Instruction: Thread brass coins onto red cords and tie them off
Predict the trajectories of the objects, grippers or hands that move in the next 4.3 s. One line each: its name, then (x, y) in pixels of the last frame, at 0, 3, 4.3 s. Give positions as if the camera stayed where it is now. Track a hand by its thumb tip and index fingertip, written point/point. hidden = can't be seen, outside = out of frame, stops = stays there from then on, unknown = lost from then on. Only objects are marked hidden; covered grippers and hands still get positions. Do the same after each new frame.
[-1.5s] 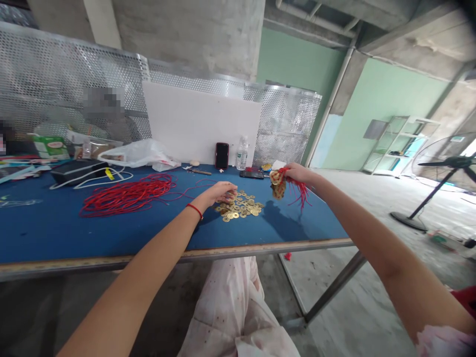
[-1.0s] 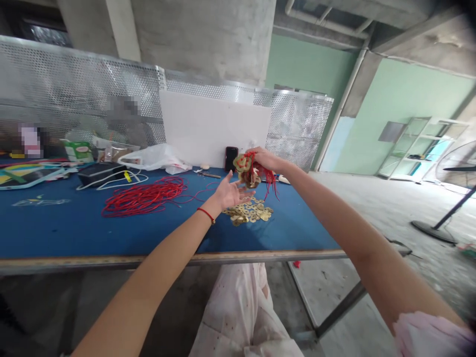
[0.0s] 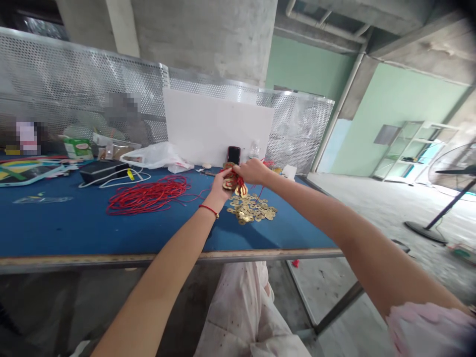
bundle of brass coins tied on red cords: (237, 184) hidden (311, 202)
left hand: (231, 166)/(234, 165) (234, 177)/(234, 172) (226, 192)/(227, 187)

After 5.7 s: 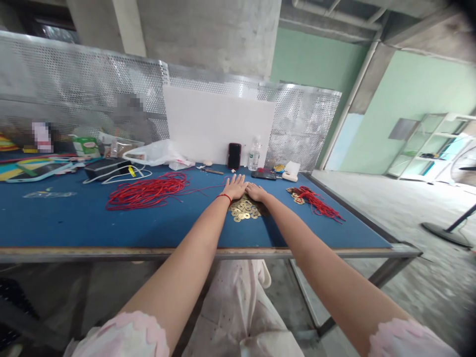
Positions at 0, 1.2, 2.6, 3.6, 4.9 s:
left hand: (246, 183)/(244, 176) (255, 199)/(247, 187) (237, 187)/(231, 184) (248, 197)/(241, 189) (253, 196)/(252, 191)
right hand: (245, 186)/(244, 182) (245, 204)/(247, 190) (222, 208)/(221, 194) (257, 192)/(259, 188) (254, 199)/(255, 192)

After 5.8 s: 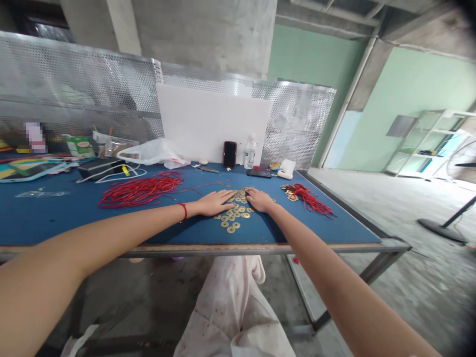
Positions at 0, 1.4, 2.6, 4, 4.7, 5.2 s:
left hand: (234, 206)/(235, 194) (241, 211)/(241, 195) (234, 177)/(242, 186) (221, 169)/(228, 181) (220, 169)/(228, 183) (226, 171)/(232, 184)
right hand: (247, 195)/(244, 191) (251, 202)/(255, 194) (256, 192)/(251, 188) (258, 183)/(252, 188) (260, 182)/(251, 191) (259, 183)/(249, 191)

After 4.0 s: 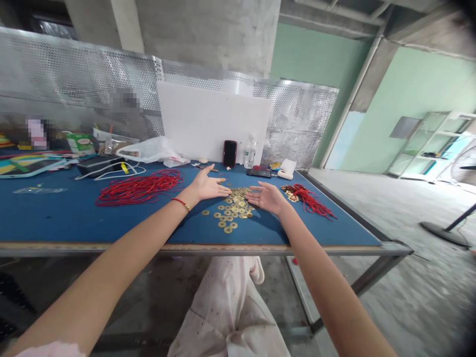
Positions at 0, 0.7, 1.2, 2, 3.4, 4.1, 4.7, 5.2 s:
left hand: (220, 168)/(227, 180) (219, 168)/(227, 182) (224, 170)/(231, 184) (208, 168)/(222, 177) (192, 178)/(198, 189) (219, 182)/(220, 194) (225, 188)/(224, 195) (214, 193)/(215, 197)
right hand: (257, 183)/(251, 188) (260, 182)/(250, 191) (258, 182)/(248, 191) (274, 181)/(264, 184) (280, 191)/(275, 198) (274, 191)/(270, 198) (256, 198)/(253, 200) (263, 196)/(267, 197)

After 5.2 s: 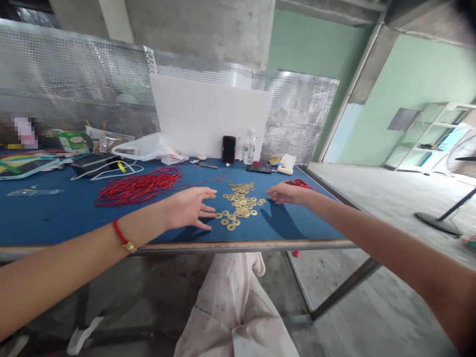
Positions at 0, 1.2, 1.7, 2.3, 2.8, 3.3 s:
left hand: (216, 191)/(216, 195) (230, 184)/(227, 183) (219, 185)/(218, 181) (220, 177)/(223, 179) (220, 172)/(225, 173) (220, 181)/(225, 182)
right hand: (264, 193)/(269, 194) (243, 198)/(245, 198) (262, 186)/(261, 186) (250, 184)/(247, 186) (232, 179)/(227, 178) (244, 179)/(239, 182)

